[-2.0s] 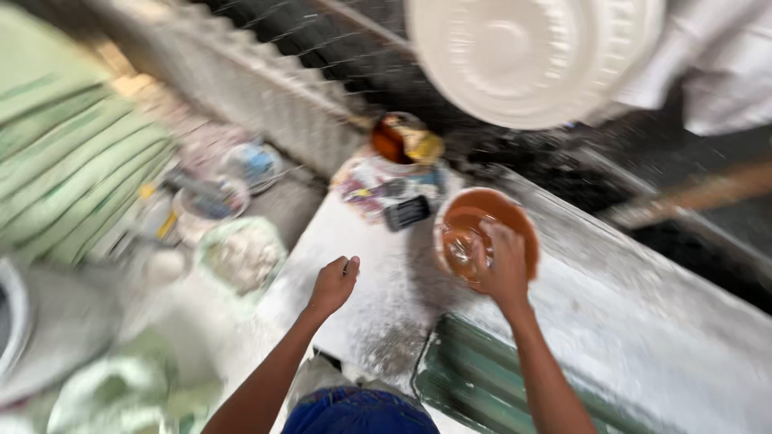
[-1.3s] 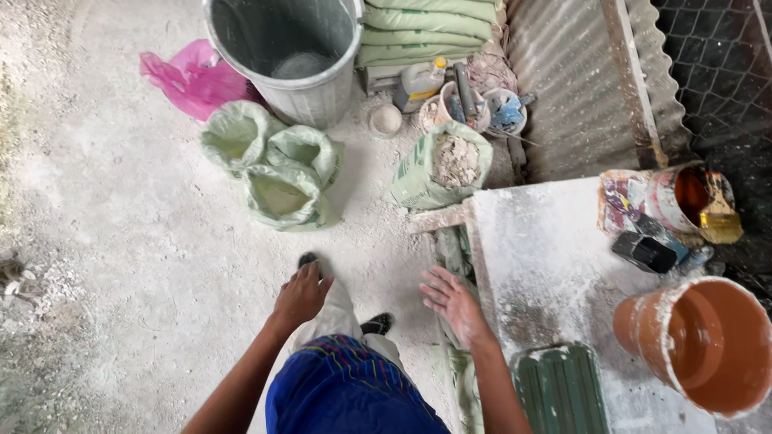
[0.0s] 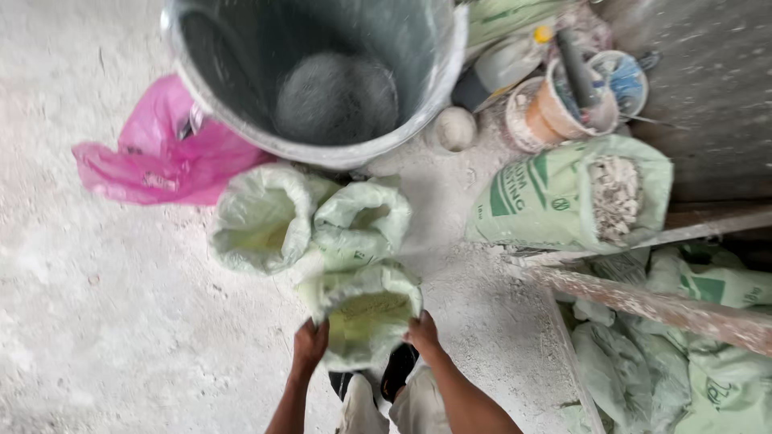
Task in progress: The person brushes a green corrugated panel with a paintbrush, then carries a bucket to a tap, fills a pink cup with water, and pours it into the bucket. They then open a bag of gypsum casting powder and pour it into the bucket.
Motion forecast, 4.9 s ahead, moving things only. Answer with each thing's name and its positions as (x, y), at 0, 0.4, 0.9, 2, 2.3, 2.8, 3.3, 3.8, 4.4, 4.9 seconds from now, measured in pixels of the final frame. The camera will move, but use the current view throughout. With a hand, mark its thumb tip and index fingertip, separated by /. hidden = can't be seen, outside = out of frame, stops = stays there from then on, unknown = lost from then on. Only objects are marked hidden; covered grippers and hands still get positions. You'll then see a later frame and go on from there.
open green sack of gypsum powder: (364, 316) outside hidden outside outside outside outside outside outside outside
left hand: (327, 314)/(325, 319) (349, 425)/(362, 405) unknown
right hand: (409, 314)/(410, 311) (514, 382)/(527, 396) unknown

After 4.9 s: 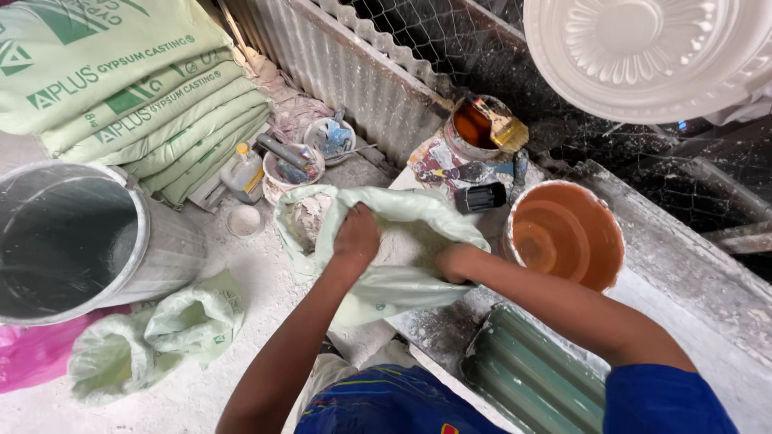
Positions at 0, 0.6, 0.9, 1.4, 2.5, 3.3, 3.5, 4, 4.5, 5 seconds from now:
nearly empty green gypsum sack with plastic liner: (195, 319) (195, 319) (195, 319) (195, 319) (197, 311) (181, 336) (167, 340) (160, 198) (238, 165) (304, 159)
left hand: (383, 229)/(364, 207) (392, 264)/(397, 201) (361, 272)/(348, 237) (274, 389)/(266, 381) (175, 335)/(169, 331) (84, 415)/(100, 403) outside outside outside (156, 196)/(214, 158)
right hand: (444, 277)/(441, 276) (438, 261)/(425, 232) (393, 239)/(392, 217) (283, 364)/(263, 359) (204, 382)/(223, 355) (99, 406)/(101, 378) (165, 352)/(162, 323) (287, 105)/(341, 0) (175, 102)/(222, 37) (303, 67)/(302, 48)

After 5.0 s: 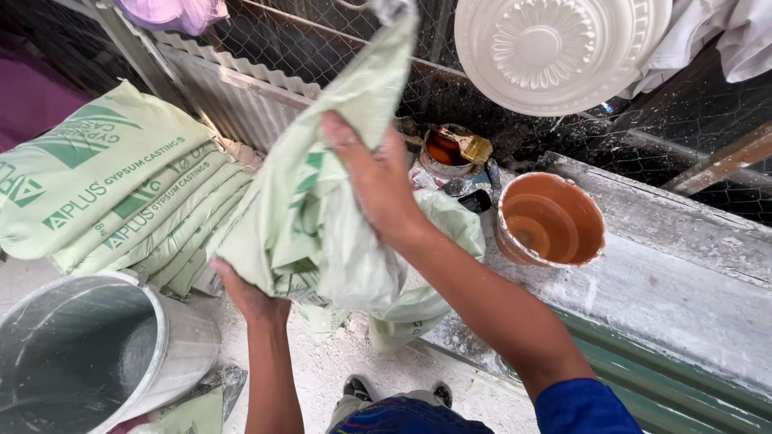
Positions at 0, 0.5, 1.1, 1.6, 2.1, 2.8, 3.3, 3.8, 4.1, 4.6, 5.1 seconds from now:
nearly empty green gypsum sack with plastic liner: (323, 199) (411, 209) (436, 214) (444, 209) (439, 206) (444, 186) (447, 193) (423, 185) (400, 180) (373, 143) (366, 160)
left hand: (210, 260)/(245, 221) (281, 197)/(275, 193) (369, 179)/(366, 173) (392, 177)/(397, 159) (384, 170)/(384, 164) (389, 176)/(397, 174) (369, 158)/(380, 138) (332, 141)/(335, 118) (271, 162)/(261, 140) (360, 229)/(317, 209) (316, 228)/(312, 224)
right hand: (336, 116)/(326, 108) (519, 122)/(496, 124) (511, 137)/(481, 142) (511, 148)/(476, 156) (516, 150)/(479, 151) (521, 154)/(493, 149) (515, 155)/(493, 148) (513, 155)/(498, 148) (511, 151)/(489, 150) (459, 133)/(471, 107) (439, 189)/(438, 173)

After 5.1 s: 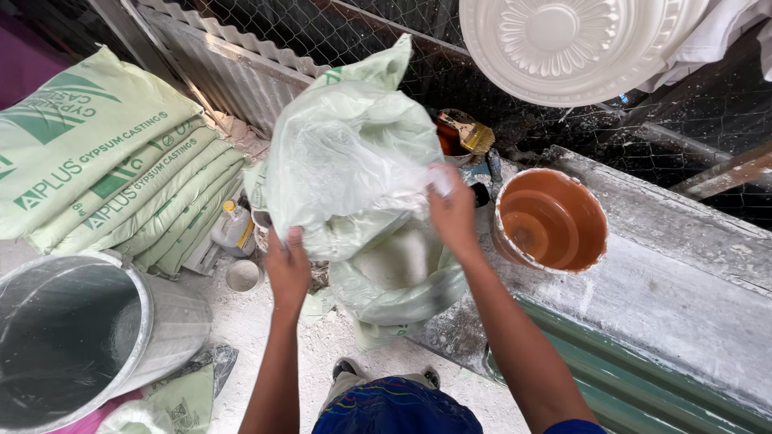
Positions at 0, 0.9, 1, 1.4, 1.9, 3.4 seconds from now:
nearly empty green gypsum sack with plastic liner: (350, 157) (346, 146) (352, 147) (318, 149) (337, 115) (337, 118)
left hand: (295, 229)/(293, 222) (319, 171)/(300, 161) (321, 166)/(302, 159) (272, 126)/(248, 126) (365, 133)/(322, 112) (330, 140)/(284, 124)
right hand: (430, 189)/(430, 172) (403, 224)/(428, 195) (411, 214)/(419, 198) (438, 208)/(440, 206) (412, 239)/(418, 235) (416, 222)/(412, 219)

